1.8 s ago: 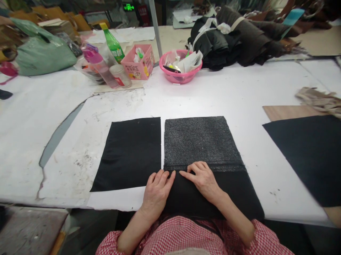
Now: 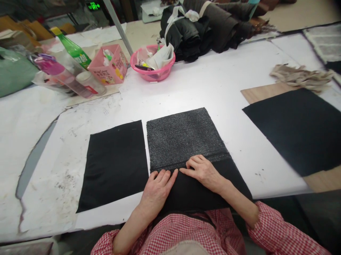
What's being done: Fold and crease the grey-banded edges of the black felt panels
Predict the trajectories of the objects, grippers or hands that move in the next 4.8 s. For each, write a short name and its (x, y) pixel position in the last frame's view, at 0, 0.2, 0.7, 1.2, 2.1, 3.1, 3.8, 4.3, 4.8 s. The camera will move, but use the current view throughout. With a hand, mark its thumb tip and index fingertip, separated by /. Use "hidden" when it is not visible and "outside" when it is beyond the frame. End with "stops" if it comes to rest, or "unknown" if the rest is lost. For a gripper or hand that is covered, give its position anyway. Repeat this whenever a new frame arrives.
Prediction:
left hand: (167, 182)/(176, 171) (169, 181)/(178, 171) (174, 180)/(184, 171) (178, 180)/(188, 169) (185, 178)/(196, 168) (187, 180)/(193, 174) (185, 179)/(190, 174) (181, 187)/(187, 179) (181, 186)/(187, 179)
right hand: (186, 172)/(180, 170) (189, 172)/(183, 170) (194, 171)/(189, 169) (197, 171)/(191, 168) (206, 169)/(200, 167) (200, 170)/(195, 167) (198, 168)/(197, 168) (195, 171)/(191, 168) (189, 168)/(189, 170)

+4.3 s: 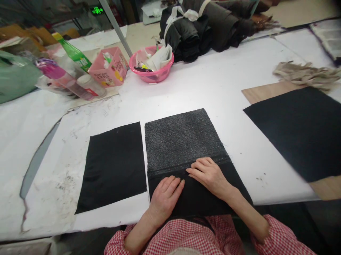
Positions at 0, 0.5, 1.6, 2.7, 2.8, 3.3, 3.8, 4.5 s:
left hand: (177, 191)/(184, 183) (177, 190)/(184, 182) (174, 185)/(182, 175) (177, 183)/(186, 173) (178, 183)/(187, 173) (181, 182)/(192, 173) (185, 180)/(196, 171) (190, 178)/(201, 171)
right hand: (192, 174)/(187, 171) (186, 171)/(186, 173) (191, 174)/(185, 172) (198, 173)/(193, 171) (200, 172)/(195, 171) (204, 172)/(199, 170) (207, 171)/(202, 169) (214, 170)/(209, 168)

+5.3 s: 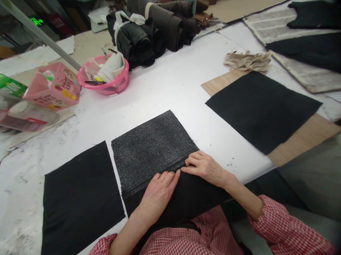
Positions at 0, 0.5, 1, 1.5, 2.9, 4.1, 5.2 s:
left hand: (170, 182)/(180, 172) (173, 181)/(183, 171) (177, 181)/(186, 168) (181, 179)/(190, 166) (187, 175)/(197, 162) (188, 173)/(199, 161) (193, 172)/(202, 159)
right hand: (188, 171)/(183, 169) (194, 167)/(188, 166) (197, 166)/(190, 164) (202, 163)/(194, 161) (209, 157)/(202, 156) (209, 157)/(204, 158) (216, 155)/(209, 153)

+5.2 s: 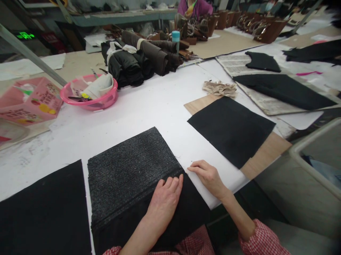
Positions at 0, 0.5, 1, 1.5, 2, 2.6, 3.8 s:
black felt panel with folded edge: (152, 222) (153, 224) (154, 225) (152, 226) (151, 230) (145, 236) (145, 241)
left hand: (173, 190)/(183, 175) (174, 189)/(181, 177) (172, 190)/(181, 178) (168, 209)/(176, 195) (167, 221)/(172, 205) (156, 210)/(164, 197) outside/(99, 246)
right hand: (195, 171)/(188, 170) (190, 179)/(182, 174) (198, 175)/(191, 170) (182, 177)/(182, 177) (182, 183)/(182, 186) (180, 192)/(184, 192) (179, 179)/(182, 181)

